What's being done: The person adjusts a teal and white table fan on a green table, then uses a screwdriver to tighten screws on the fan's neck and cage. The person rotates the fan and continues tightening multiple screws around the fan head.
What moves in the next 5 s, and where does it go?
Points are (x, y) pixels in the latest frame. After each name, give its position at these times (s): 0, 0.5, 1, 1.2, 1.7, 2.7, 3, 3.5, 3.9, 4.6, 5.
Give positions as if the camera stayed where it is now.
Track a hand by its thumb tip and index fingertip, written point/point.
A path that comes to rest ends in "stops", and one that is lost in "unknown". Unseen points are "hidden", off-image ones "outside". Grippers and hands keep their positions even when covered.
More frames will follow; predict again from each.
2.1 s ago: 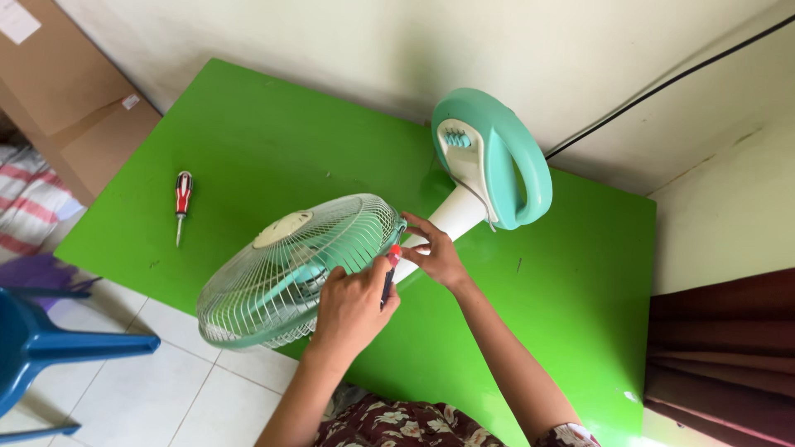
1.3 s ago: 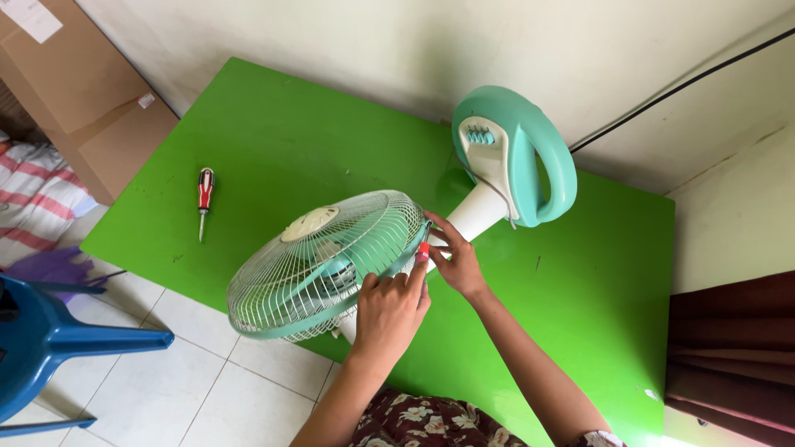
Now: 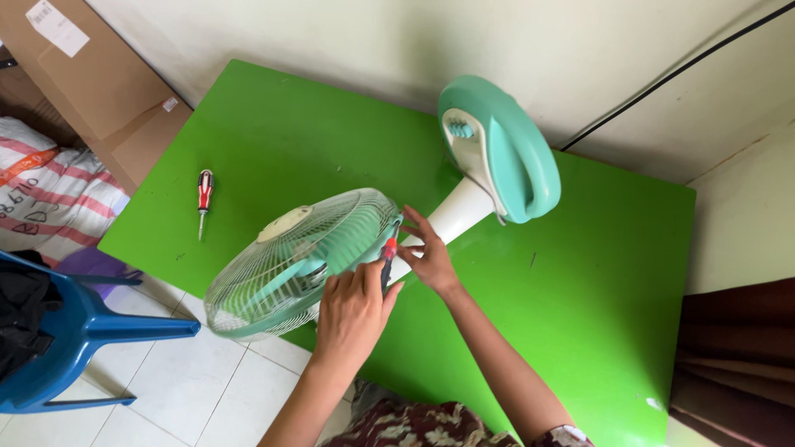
teal and white table fan: (385, 228) (384, 227) (385, 225) (386, 227) (385, 223) (377, 231) (373, 232) (386, 214) stops
screwdriver with dark blue handle and red collar: (389, 253) (386, 252) (383, 249) (382, 254) (381, 252) (389, 271) (401, 277) (392, 232) (395, 235) (392, 234) (388, 230)
left hand: (395, 285)/(378, 268) (392, 270)/(362, 274) (378, 264)/(361, 281) (386, 280)/(360, 258) (380, 278)/(360, 287) (402, 291)/(383, 258) (407, 309)/(403, 254) (399, 191)/(405, 204) (394, 202)/(393, 206) (388, 200)/(389, 201) (389, 201)/(389, 201)
right hand: (395, 251)/(406, 209) (389, 251)/(401, 215) (389, 253)/(401, 214) (390, 254)/(400, 215) (388, 253)/(399, 214) (396, 269)/(424, 222) (398, 294)/(403, 264) (382, 253)/(400, 249) (390, 275)/(397, 248) (380, 257)/(404, 259) (386, 256)/(401, 247)

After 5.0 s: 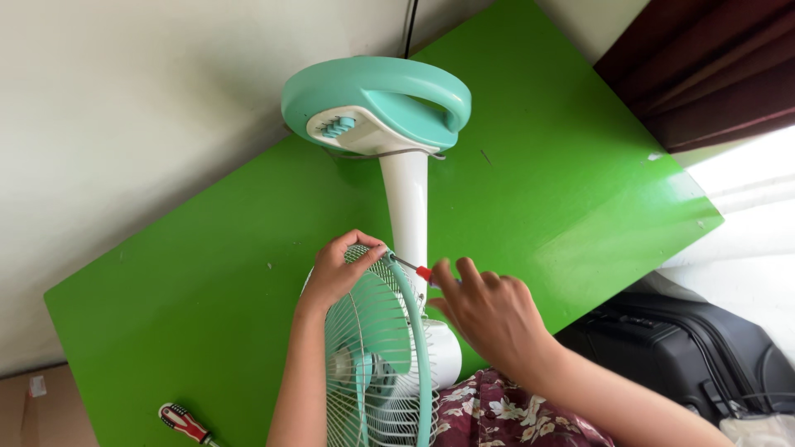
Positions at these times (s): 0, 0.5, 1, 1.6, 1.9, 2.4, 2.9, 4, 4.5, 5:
left hand: (383, 250)/(379, 250) (380, 247)/(377, 246) (378, 248)/(374, 248) (375, 248)/(373, 247) (374, 251)/(373, 249) (373, 253)/(374, 252) (377, 256)/(374, 257) (370, 242)/(367, 243) stops
right hand: (455, 294)/(455, 272) (448, 291)/(437, 273) (446, 297)/(428, 274) (441, 290)/(436, 273) (447, 279)/(440, 268) (446, 268)/(456, 270) (455, 267)/(461, 264) (435, 276)/(448, 275) (433, 274)/(443, 270) (418, 287)/(440, 255)

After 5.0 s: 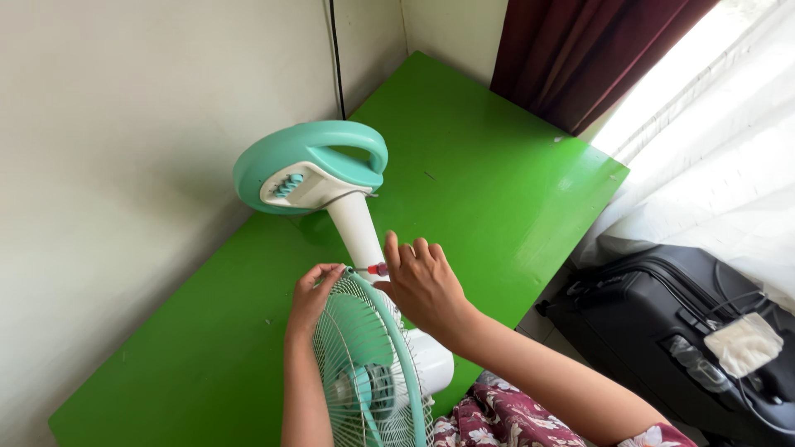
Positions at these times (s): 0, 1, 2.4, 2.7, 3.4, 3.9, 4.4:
right hand: (385, 283)/(395, 250) (404, 291)/(392, 263) (400, 264)/(395, 254) (406, 272)/(390, 254) (408, 261)/(408, 254) (394, 279)/(394, 268) (394, 271)/(392, 252)

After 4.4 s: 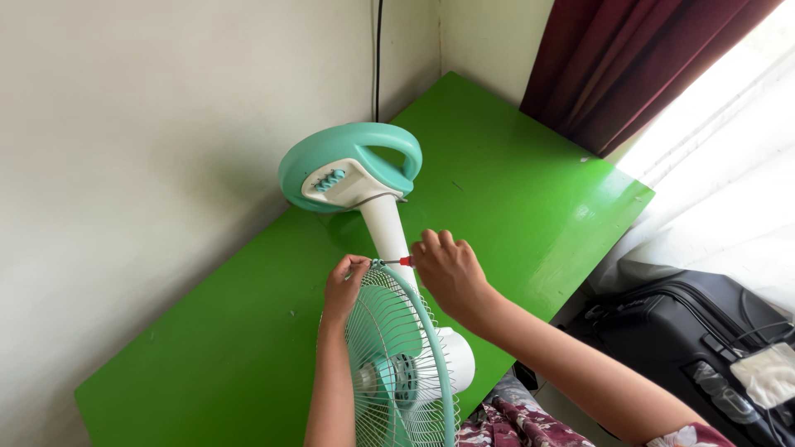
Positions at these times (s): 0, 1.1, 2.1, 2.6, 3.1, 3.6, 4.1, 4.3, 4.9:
teal and white table fan: (383, 276) (381, 270) (379, 272) (378, 276) (391, 281) (419, 275) (423, 288) (415, 310) (408, 332)
screwdriver with dark blue handle and red collar: (410, 261) (400, 256) (398, 259) (397, 262) (447, 261) (480, 276) (484, 287) (489, 308) (471, 305)
left hand: (366, 262)/(368, 263) (363, 257)/(368, 257) (365, 258)/(366, 261) (363, 263)/(365, 263) (366, 318)/(352, 303) (397, 365)/(364, 363) (395, 367)/(364, 364) (398, 382)/(366, 378) (471, 441)/(410, 401)
right hand: (427, 272)/(425, 253) (411, 266)/(404, 255) (416, 269)/(416, 263) (407, 279)/(419, 269) (469, 260)/(461, 250) (480, 299)/(484, 293) (484, 319)/(474, 291) (489, 353)/(479, 300) (470, 344)/(479, 309)

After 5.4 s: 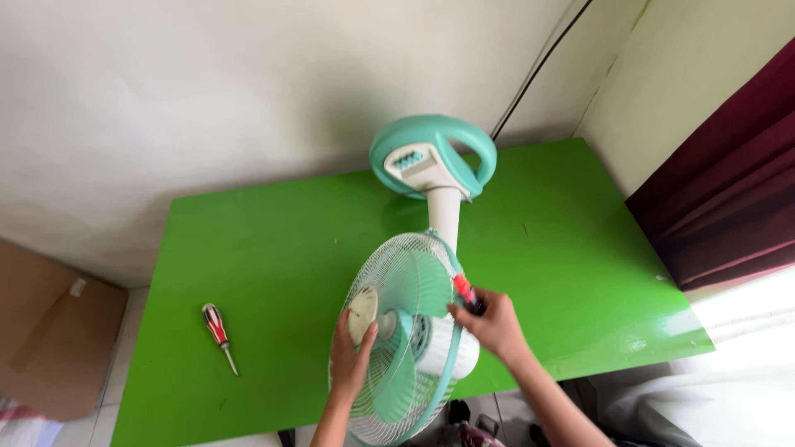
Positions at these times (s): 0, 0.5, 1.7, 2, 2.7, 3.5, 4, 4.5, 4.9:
teal and white table fan: (420, 273) (449, 261) (438, 254) (424, 249) (409, 265) stops
screwdriver with dark blue handle and red collar: (463, 288) (517, 260) (463, 213) (445, 214) (435, 242) (454, 274) (411, 287) (388, 289) (389, 285)
left hand: (374, 327)/(345, 311) (416, 314)/(381, 301) (445, 395)/(436, 316) (374, 375)/(350, 315) (257, 316)/(245, 271) (286, 293)/(263, 241) (414, 320)/(414, 335) (378, 317)/(365, 317) (377, 313)/(363, 309)
right hand: (451, 310)/(461, 316) (501, 282)/(511, 295) (455, 219)/(443, 224) (437, 220)/(426, 226) (424, 247)/(416, 249) (448, 272)/(434, 294) (408, 293)/(405, 299) (416, 262)/(413, 237) (415, 262)/(411, 240)

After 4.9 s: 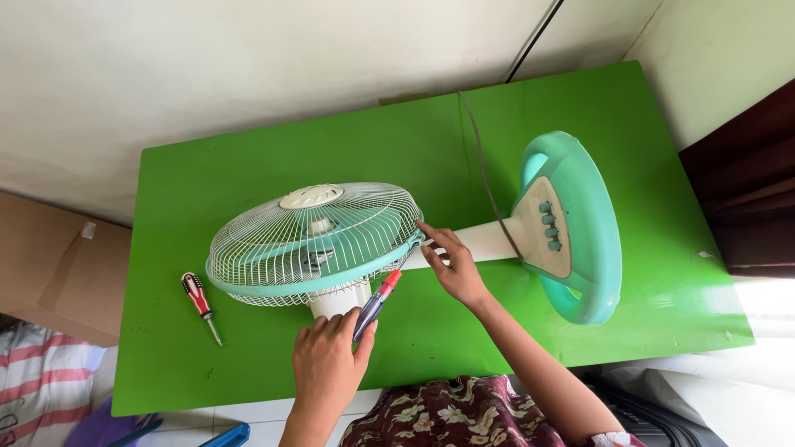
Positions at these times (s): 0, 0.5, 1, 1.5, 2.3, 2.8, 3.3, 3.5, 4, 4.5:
screwdriver with dark blue handle and red collar: (386, 288) (386, 275) (385, 266) (380, 268) (392, 265) (396, 272) (398, 276) (398, 276) (401, 262) (405, 256)
left hand: (371, 324)/(356, 315) (368, 316)/(361, 288) (371, 292)/(362, 271) (370, 292)/(359, 276) (365, 302)/(382, 264) (391, 286)/(368, 289) (389, 296)/(379, 272) (400, 292)/(380, 276) (396, 292)/(392, 262) (402, 279)/(401, 260)
right hand: (423, 251)/(418, 223) (428, 243)/(424, 229) (429, 242)/(426, 231) (430, 243)/(427, 232) (429, 246)/(427, 234) (431, 245)/(431, 234) (427, 249)/(428, 235) (427, 250)/(428, 236) (426, 249)/(429, 235) (429, 245)/(431, 227)

